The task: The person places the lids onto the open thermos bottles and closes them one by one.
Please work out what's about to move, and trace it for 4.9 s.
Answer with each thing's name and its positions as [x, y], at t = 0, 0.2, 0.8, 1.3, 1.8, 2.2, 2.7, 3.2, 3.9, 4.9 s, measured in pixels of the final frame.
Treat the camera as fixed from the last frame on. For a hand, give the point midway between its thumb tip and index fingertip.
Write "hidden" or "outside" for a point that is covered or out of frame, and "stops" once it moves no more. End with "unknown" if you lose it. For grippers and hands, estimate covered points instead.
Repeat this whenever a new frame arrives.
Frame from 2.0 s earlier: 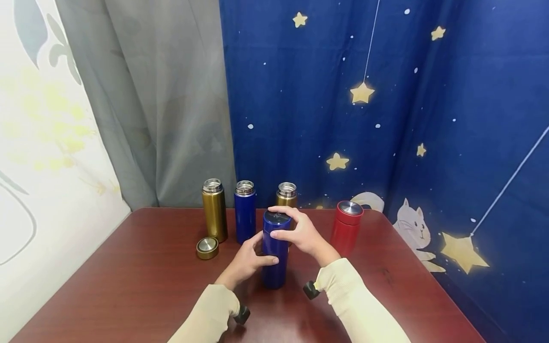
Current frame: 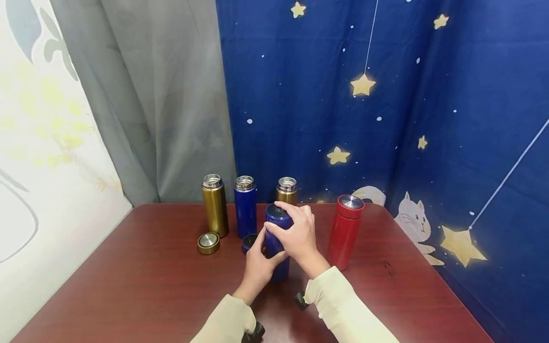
blue thermos bottle: [278, 253] [278, 253] [284, 254] [290, 257] [298, 258] [303, 259] [311, 259] [319, 260] [329, 262] [338, 267]
blue thermos lid: [279, 214] [279, 214] [288, 215] [292, 217] [300, 218] [308, 219] [316, 220] [326, 221] [337, 223] [347, 228]
left hand: [273, 236] [273, 236] [272, 244] [265, 243] [259, 241] [249, 235] [240, 233] [226, 228] [209, 221] [204, 203]
right hand: [265, 212] [266, 212] [274, 214] [279, 215] [287, 216] [295, 216] [303, 217] [312, 218] [324, 221] [334, 226]

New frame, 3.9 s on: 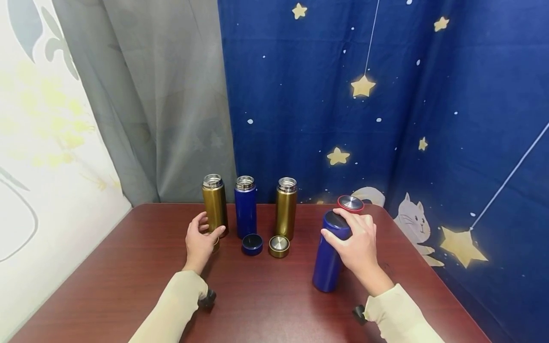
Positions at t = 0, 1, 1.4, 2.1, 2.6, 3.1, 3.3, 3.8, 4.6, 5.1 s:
blue thermos bottle: [329, 262] [338, 267] [340, 267] stops
blue thermos lid: [336, 224] [347, 228] [349, 228] stops
gold thermos bottle: [215, 207] [215, 207] [215, 206] [215, 207] [213, 207] [209, 210] [209, 211] [207, 212] [206, 215] [206, 217]
left hand: [209, 220] [204, 202] [205, 202] [207, 202] [206, 204] [203, 206] [202, 207] [201, 209] [200, 213] [200, 215]
right hand: [324, 221] [333, 226] [335, 226] [339, 224] [302, 242] [284, 246] [279, 247] [269, 250] [258, 253] [251, 255]

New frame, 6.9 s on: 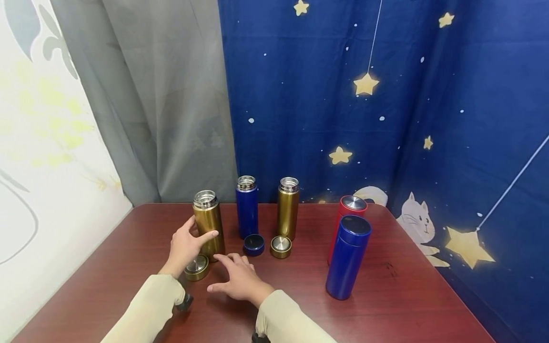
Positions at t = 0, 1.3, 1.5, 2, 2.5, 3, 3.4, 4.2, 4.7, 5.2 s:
gold thermos bottle: [209, 226] [211, 229] [210, 229] [210, 230] [210, 233] [210, 234] [211, 236] [213, 237] [216, 237] [220, 238]
gold thermos lid with steel top: [196, 267] [205, 275] [210, 276] [223, 274] [227, 273] [228, 276] [230, 276] [242, 266] [249, 250] [253, 236]
left hand: [202, 223] [203, 225] [203, 225] [204, 228] [204, 230] [204, 231] [204, 232] [206, 233] [210, 234] [213, 235]
right hand: [205, 273] [206, 283] [210, 282] [220, 281] [225, 277] [225, 273] [223, 275] [234, 263] [240, 247] [244, 234]

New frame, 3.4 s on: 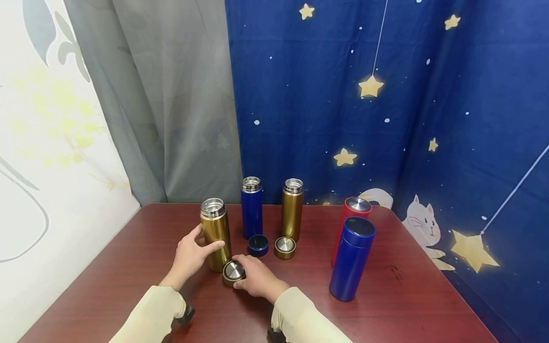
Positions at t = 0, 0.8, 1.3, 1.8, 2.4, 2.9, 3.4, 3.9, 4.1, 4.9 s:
gold thermos bottle: [216, 235] [218, 237] [221, 237] [225, 238] [226, 239] [228, 240] [228, 240] [228, 240] [229, 240] [234, 242]
gold thermos lid with steel top: [234, 272] [246, 263] [252, 248] [254, 234] [253, 232] [251, 228] [251, 223] [251, 221] [251, 220] [252, 215]
left hand: [210, 232] [211, 232] [215, 233] [218, 234] [221, 236] [222, 237] [222, 237] [223, 237] [224, 238] [230, 238]
right hand: [228, 274] [239, 262] [245, 246] [249, 234] [248, 231] [248, 228] [248, 223] [247, 221] [248, 220] [249, 216]

